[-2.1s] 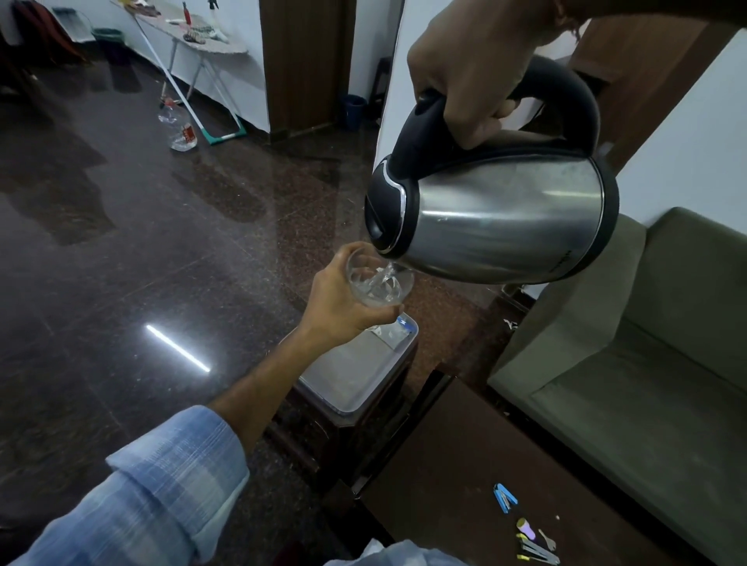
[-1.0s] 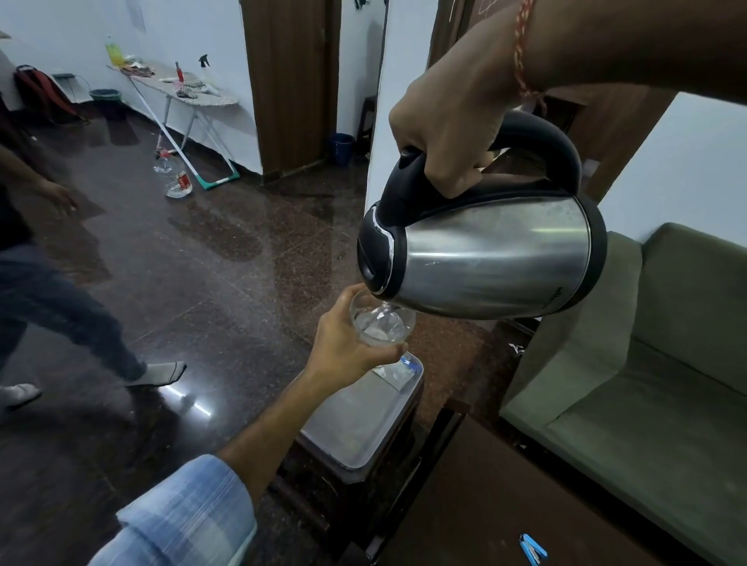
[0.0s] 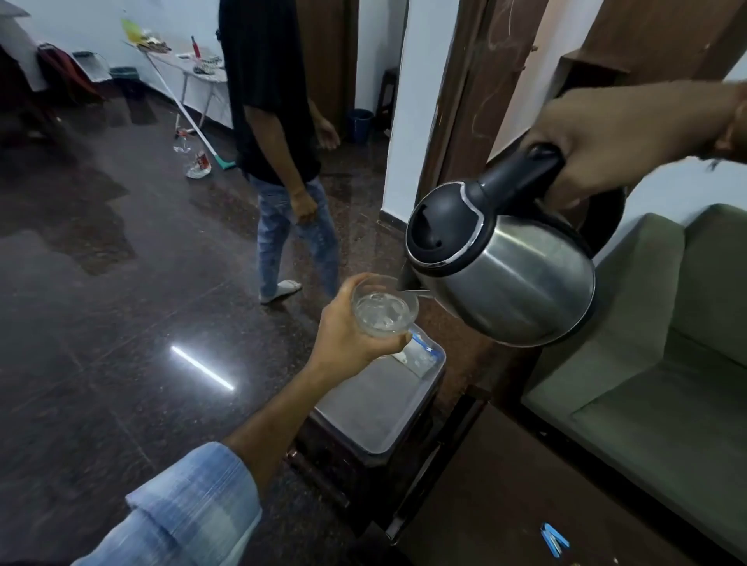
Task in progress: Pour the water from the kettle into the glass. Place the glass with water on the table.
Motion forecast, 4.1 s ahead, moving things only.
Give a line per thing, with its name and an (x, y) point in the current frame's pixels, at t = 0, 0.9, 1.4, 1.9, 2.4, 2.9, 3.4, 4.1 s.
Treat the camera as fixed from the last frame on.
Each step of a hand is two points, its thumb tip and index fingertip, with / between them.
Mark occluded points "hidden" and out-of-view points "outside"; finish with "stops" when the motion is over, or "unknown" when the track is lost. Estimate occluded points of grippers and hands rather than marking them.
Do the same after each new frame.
steel electric kettle: hidden (399, 333) (375, 359) stops
clear drinking glass: hidden (338, 341) (311, 371) (316, 386) (396, 401) (625, 518) outside outside

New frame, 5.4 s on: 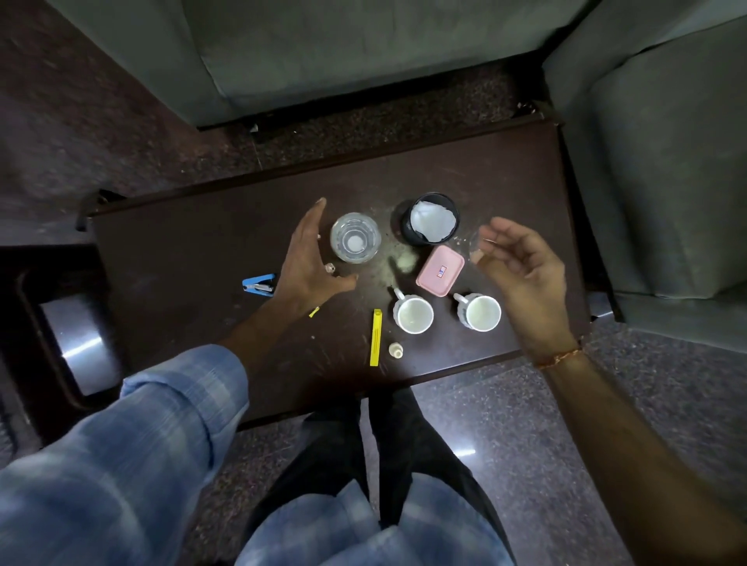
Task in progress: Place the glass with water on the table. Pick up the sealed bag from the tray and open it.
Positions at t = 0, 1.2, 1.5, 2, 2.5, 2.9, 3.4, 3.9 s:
left hand: (357, 279)/(322, 203) outside outside outside outside outside outside outside
right hand: (472, 256)/(490, 221) (36, 374)/outside outside outside outside outside outside outside

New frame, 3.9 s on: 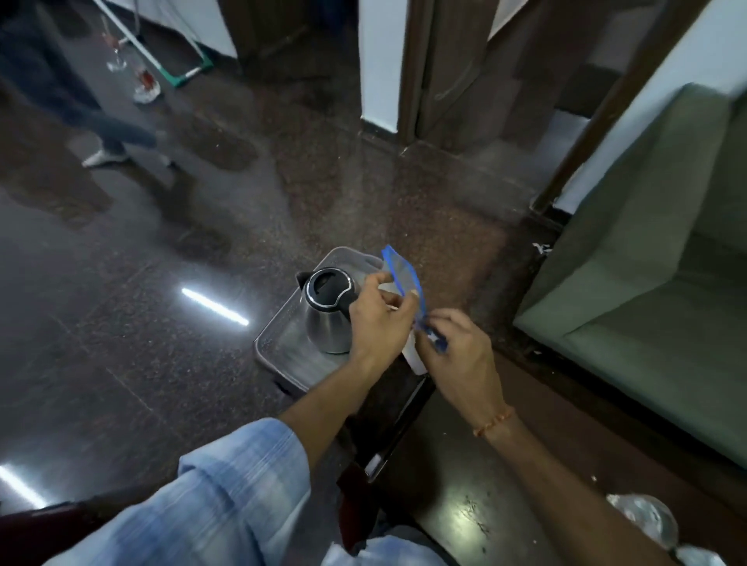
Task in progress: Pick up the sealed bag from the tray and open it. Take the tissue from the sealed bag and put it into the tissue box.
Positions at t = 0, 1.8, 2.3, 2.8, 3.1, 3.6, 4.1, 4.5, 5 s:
clear bag with blue zipper: (407, 301) outside outside outside outside outside outside outside outside
left hand: (416, 290)/(399, 279) outside outside (740, 530)/(745, 560) (697, 492)/(688, 523) (639, 514)/(640, 551) (661, 541)/outside (656, 555)/outside outside

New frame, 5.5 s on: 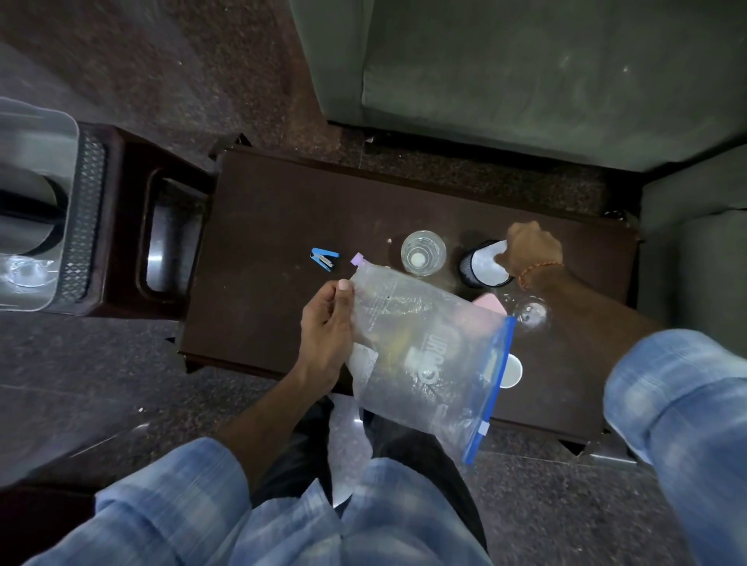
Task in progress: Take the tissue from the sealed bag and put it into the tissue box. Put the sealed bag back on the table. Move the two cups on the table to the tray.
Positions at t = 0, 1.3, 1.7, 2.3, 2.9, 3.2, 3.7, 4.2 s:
clear bag with blue zipper: (428, 356) (164, 232) (60, 207) (212, 280) outside outside (601, 328) (587, 321)
left hand: (346, 281)/(364, 299) (92, 203)/(137, 195) (27, 186)/outside (173, 211)/(163, 196) (697, 298)/(743, 232) (685, 292)/(706, 274) (559, 297)/(569, 292) (513, 326)/(532, 324)
right hand: (506, 256)/(516, 239) (254, 183)/(261, 195) (197, 185)/(205, 174) (341, 279)/(356, 262) outside (678, 375)/(684, 377) (584, 351)/(596, 358) (568, 333)/(566, 330)

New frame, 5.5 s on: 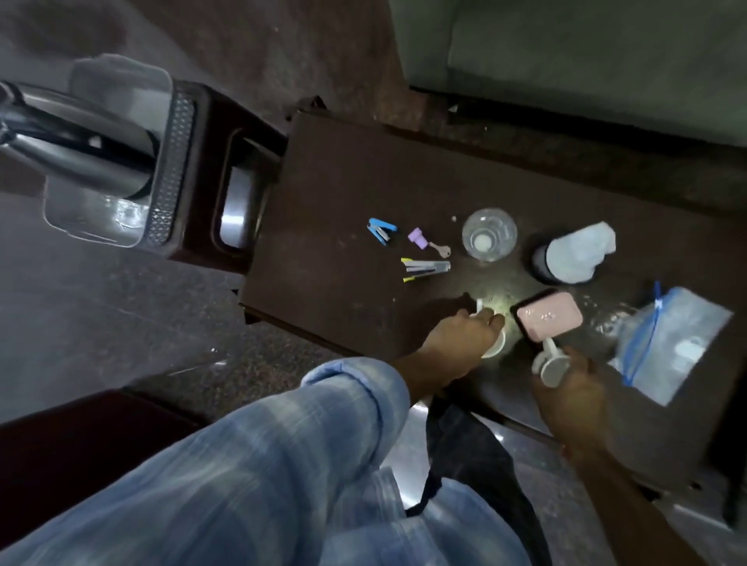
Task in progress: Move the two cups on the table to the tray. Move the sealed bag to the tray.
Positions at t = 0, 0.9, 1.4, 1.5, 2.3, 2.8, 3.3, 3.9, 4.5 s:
white cup: (490, 336) (227, 245) (71, 263) (47, 259) (60, 210) (93, 211) (97, 206) (67, 204) hidden
white cup: (553, 368) (301, 258) (112, 237) (80, 229) (70, 204) (107, 210) (113, 210) (95, 205) hidden
left hand: (463, 353)/(487, 323) (206, 284)/(207, 221) (52, 295)/(40, 231) (16, 286)/(16, 229) (26, 210)/(54, 208) (57, 204)/(85, 208) (66, 206)/(89, 207) (24, 219)/(49, 212) (162, 314)/(206, 318)
right hand: (536, 377)/(558, 353) (287, 274)/(305, 247) (114, 265)/(113, 221) (87, 257)/(80, 211) (72, 219)/(69, 190) (110, 226)/(111, 195) (120, 223)/(120, 188) (140, 261)/(170, 228) (277, 436)/(340, 433)

